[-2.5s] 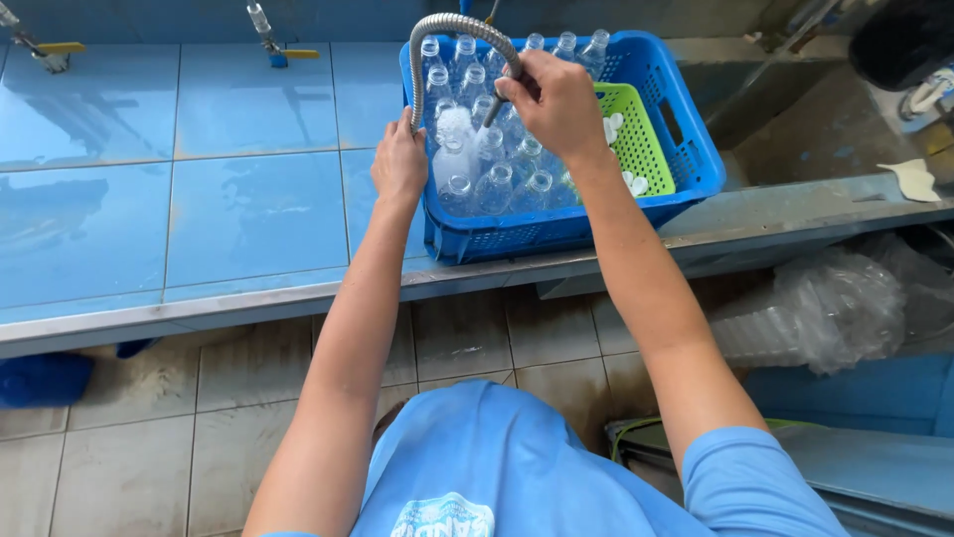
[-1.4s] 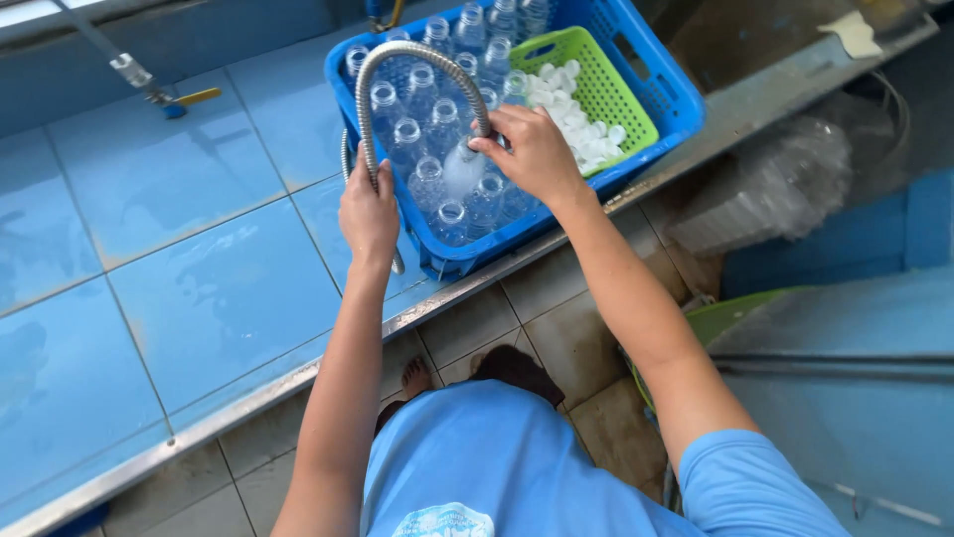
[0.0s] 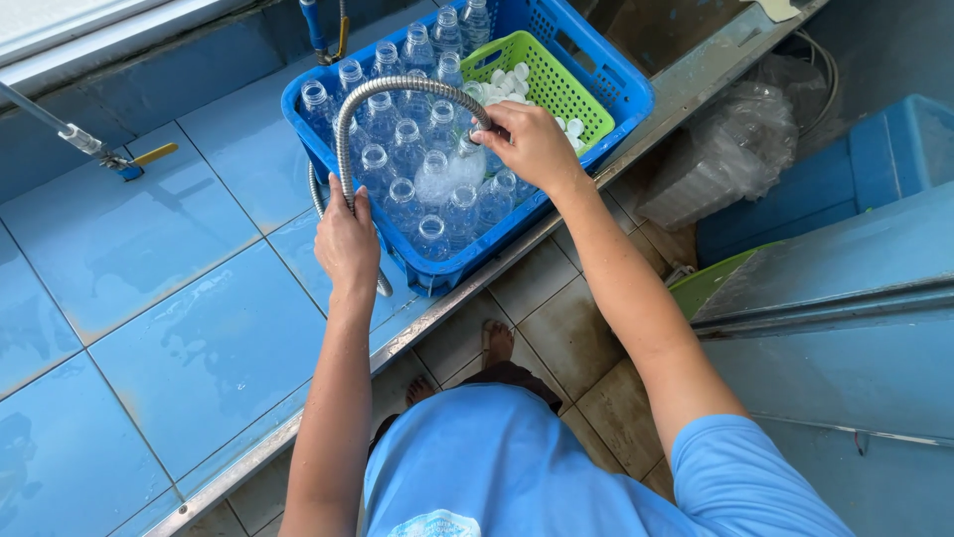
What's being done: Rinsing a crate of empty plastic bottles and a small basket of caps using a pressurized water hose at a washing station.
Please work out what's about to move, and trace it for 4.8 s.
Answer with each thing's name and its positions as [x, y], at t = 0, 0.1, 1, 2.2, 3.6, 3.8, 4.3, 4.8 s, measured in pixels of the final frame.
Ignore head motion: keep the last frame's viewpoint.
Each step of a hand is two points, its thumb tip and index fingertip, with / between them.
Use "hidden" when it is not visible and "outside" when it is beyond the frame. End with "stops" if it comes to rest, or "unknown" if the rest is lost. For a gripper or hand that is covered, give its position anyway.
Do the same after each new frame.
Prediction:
flexible metal hose with nozzle: [350, 103] [349, 101] [388, 113] [330, 93] [295, 93] [300, 93] [297, 87] [268, 123]
right hand: [470, 137]/[480, 132] [474, 131]/[474, 125] [514, 70]/[521, 72] [435, 107]/[435, 100] [394, 121]/[397, 114] [396, 133]/[398, 124] [395, 133]/[403, 126] [359, 133]/[363, 119]

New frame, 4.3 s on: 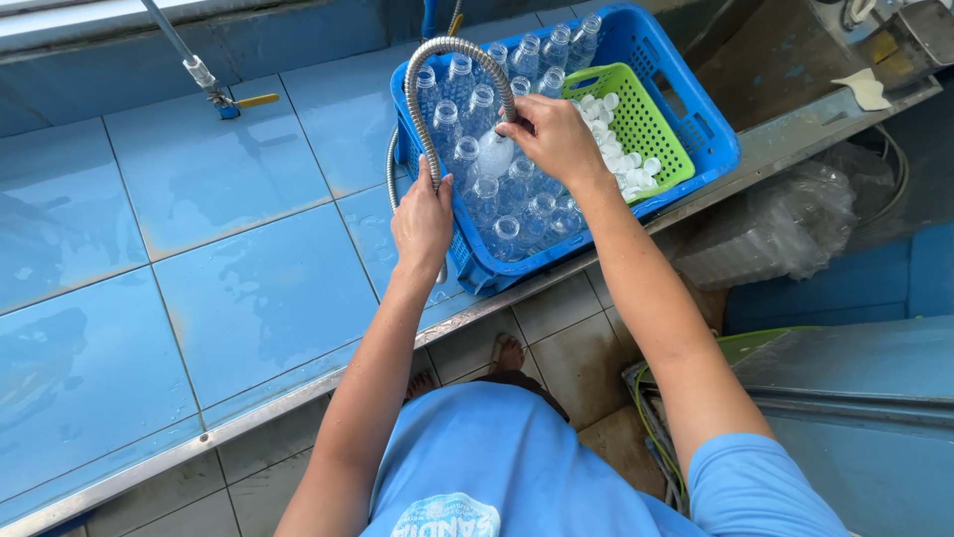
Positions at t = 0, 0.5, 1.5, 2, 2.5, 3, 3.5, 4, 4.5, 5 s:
flexible metal hose with nozzle: [414, 64] [384, 90] [377, 80] [363, 82] [352, 82] [339, 81] [350, 69] [326, 92] [319, 81] [377, 58]
left hand: [448, 177]/[420, 154] [448, 175]/[421, 154] [447, 182]/[421, 158] [450, 181]/[424, 158] [448, 180]/[435, 176] [445, 175]/[432, 182] [441, 177]/[428, 178] [440, 177]/[414, 170] stops
right hand: [495, 127]/[502, 123] [473, 118]/[479, 106] [463, 129]/[469, 124] [439, 74]/[447, 69] [441, 109]/[447, 100] [447, 101]/[447, 92] [419, 21]/[428, 21] [412, 72]/[412, 61] [409, 68]/[410, 60] [460, 5]/outside

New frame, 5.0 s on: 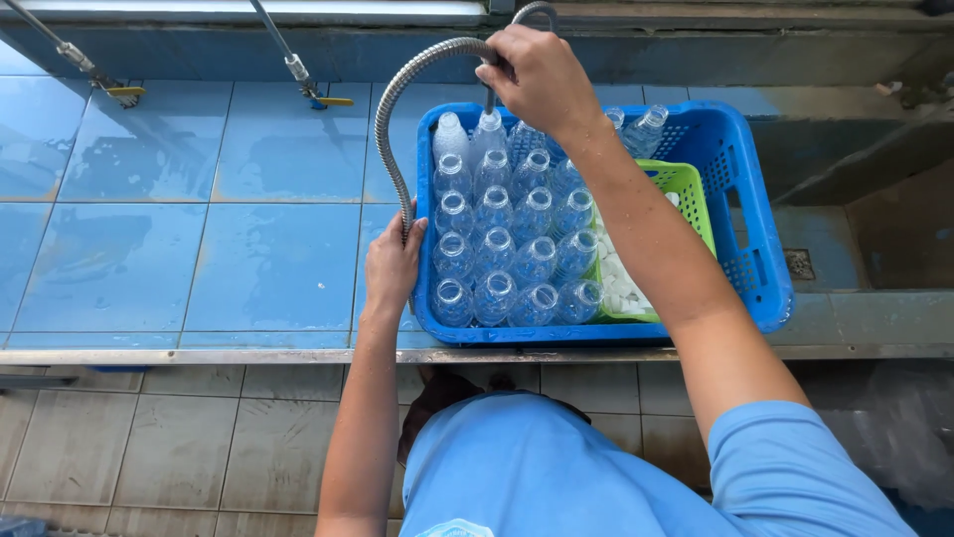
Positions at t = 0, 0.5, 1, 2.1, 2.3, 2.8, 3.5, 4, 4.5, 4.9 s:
flexible metal hose with nozzle: [388, 97] [376, 109] [383, 109] [387, 140] [390, 142] [423, 119] [427, 135] [424, 116] [412, 73] [428, 86]
left hand: [422, 219]/[415, 203] [421, 217]/[415, 202] [421, 221]/[414, 206] [421, 221]/[417, 205] [422, 221]/[417, 205] [422, 221]/[417, 219] [421, 222]/[416, 222] [418, 218]/[416, 218] [393, 142]/[400, 135] [416, 52]/[442, 104]
right hand: [478, 69]/[487, 63] [477, 112]/[478, 100] [481, 119]/[488, 110] [497, 156]/[505, 150] [499, 159]/[505, 151] [532, 97]/[534, 92] [535, 110]/[545, 109] [526, 114]/[535, 116] [555, 110]/[567, 111] [552, 147]/[561, 152]

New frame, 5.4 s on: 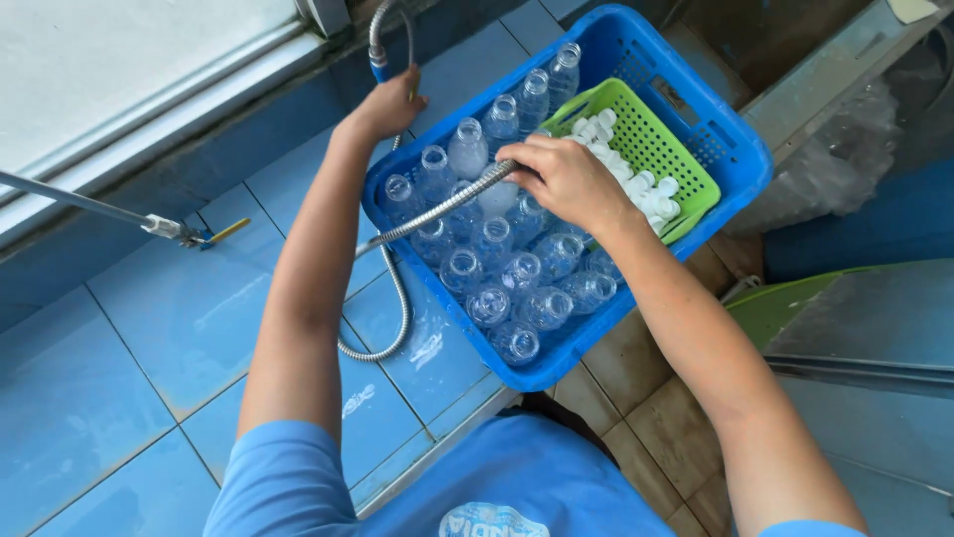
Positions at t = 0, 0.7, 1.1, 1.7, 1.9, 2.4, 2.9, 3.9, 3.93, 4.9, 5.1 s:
flexible metal hose with nozzle: [391, 236] [412, 245] [472, 264] [626, 329] [630, 335] [646, 343] [655, 350] [657, 371] [656, 368] [580, 363] [590, 373]
left hand: [427, 98]/[420, 69] [417, 100]/[429, 60] [416, 104]/[432, 60] [415, 106]/[433, 63] [417, 104]/[434, 63] [421, 111]/[432, 66] [419, 108]/[422, 60] [533, 379]/[492, 366] [534, 379]/[492, 366] [494, 420]/[489, 407] [490, 432]/[486, 419]
right hand: [508, 176]/[498, 157] [537, 152]/[524, 130] [587, 149]/[577, 136] [613, 207]/[609, 187] [619, 209]/[617, 185] [667, 217]/[668, 198] [671, 237]/[663, 221] [646, 247]/[633, 217] [642, 242]/[630, 212] [571, 239]/[562, 214] [563, 239]/[552, 209]

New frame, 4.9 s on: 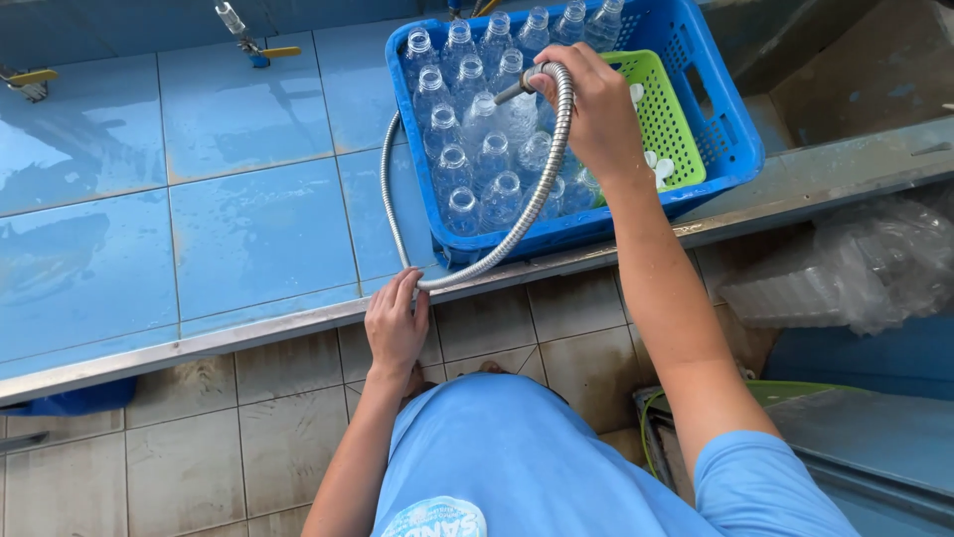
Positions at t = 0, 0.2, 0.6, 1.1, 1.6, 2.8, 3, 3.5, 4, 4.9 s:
flexible metal hose with nozzle: [510, 243] [514, 252] [496, 246] [471, 217] [466, 211] [429, 194] [430, 201] [428, 204] [449, 219] [468, 248]
left hand: [421, 288]/[421, 274] [412, 292]/[414, 278] [397, 291]/[398, 275] [378, 283]/[378, 267] [374, 277]/[374, 262] [360, 281]/[359, 266] [357, 283]/[356, 267] [357, 287]/[356, 271] [363, 288]/[363, 273] [366, 293]/[371, 278]
right hand: [531, 77]/[535, 64] [523, 73]/[529, 59] [506, 64]/[518, 55] [487, 14]/[503, 8] [486, 12]/[499, 4] outside outside outside [432, 13]/[447, 9] [443, 55]/[458, 56]

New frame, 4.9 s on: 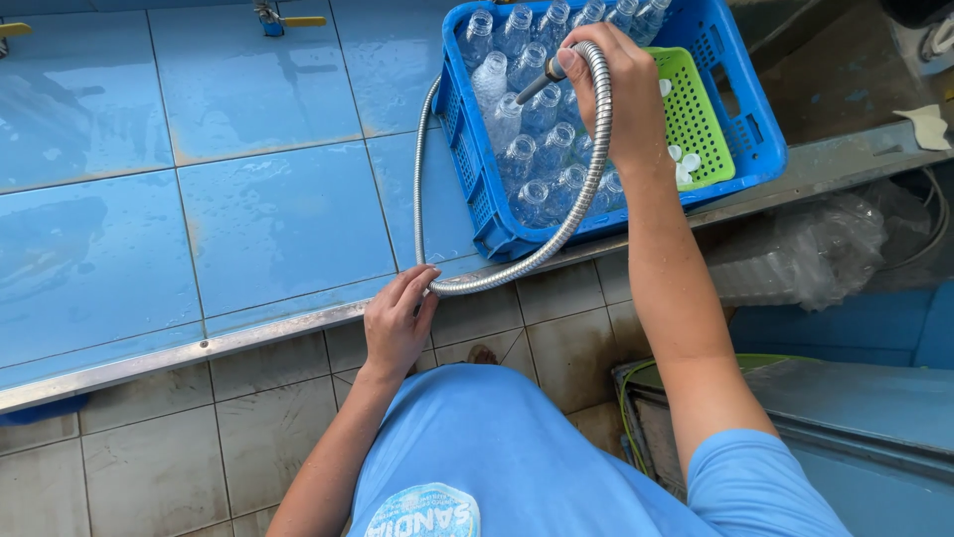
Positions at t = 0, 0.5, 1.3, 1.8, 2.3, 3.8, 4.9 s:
flexible metal hose with nozzle: [555, 243] [565, 250] [575, 279] [586, 312] [603, 325] [666, 254] [635, 256]
left hand: [431, 287]/[437, 272] [432, 290]/[436, 275] [434, 292]/[441, 278] [431, 294]/[439, 282] [444, 294]/[453, 281] [526, 293]/[535, 275] [490, 279]/[498, 264]
right hand: [558, 50]/[564, 51] [567, 65]/[571, 69] [571, 110]/[577, 105] [587, 160]/[592, 154] [616, 174]/[617, 164] [658, 103]/[652, 91] [637, 74]/[634, 63]

